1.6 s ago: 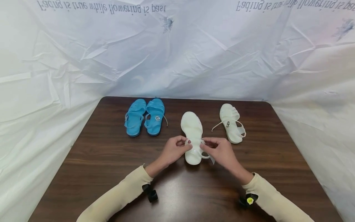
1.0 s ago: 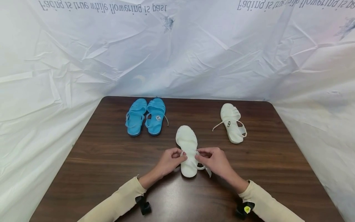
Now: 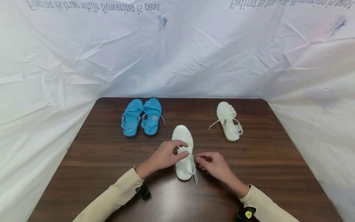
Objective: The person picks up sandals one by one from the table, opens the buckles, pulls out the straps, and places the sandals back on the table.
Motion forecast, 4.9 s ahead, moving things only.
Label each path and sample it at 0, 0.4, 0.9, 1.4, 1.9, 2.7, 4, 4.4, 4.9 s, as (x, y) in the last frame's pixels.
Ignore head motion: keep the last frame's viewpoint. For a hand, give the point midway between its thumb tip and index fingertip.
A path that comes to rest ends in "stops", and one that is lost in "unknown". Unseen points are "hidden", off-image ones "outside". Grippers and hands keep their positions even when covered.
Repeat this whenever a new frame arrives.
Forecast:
left hand: (190, 151) (199, 158) (193, 162) stops
right hand: (197, 159) (195, 166) (195, 167) (195, 164) stops

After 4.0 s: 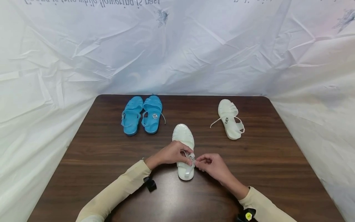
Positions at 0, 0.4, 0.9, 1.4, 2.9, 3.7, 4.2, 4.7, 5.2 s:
left hand: (195, 162) (195, 163) (195, 163) (195, 162) (194, 163) (194, 161) (191, 152) stops
right hand: (196, 164) (196, 163) (195, 162) (196, 164) (195, 161) (207, 167) (203, 159) (190, 156) (189, 160)

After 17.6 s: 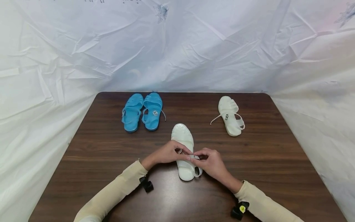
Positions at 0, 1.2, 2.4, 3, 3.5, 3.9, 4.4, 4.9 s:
white sandal: (184, 152) (184, 152) (185, 152) (184, 152) (184, 152) (185, 153) (191, 143) (206, 125)
left hand: (193, 159) (188, 155) (192, 140) (178, 155) (182, 163) (184, 164) (190, 155) (206, 135)
right hand: (192, 159) (194, 160) (201, 151) (194, 158) (191, 159) (192, 159) (199, 149) (217, 130)

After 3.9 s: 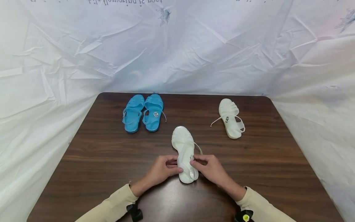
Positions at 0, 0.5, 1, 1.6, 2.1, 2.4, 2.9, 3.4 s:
white sandal: (185, 154) (191, 144) (206, 127) (231, 113) (248, 110) (253, 112) (251, 117) (250, 119)
left hand: (184, 166) (190, 156) (206, 137) (230, 120) (234, 121) (233, 124) (234, 126) (234, 126)
right hand: (192, 161) (199, 151) (217, 132) (244, 116) (263, 112) (267, 113) (265, 118) (262, 120)

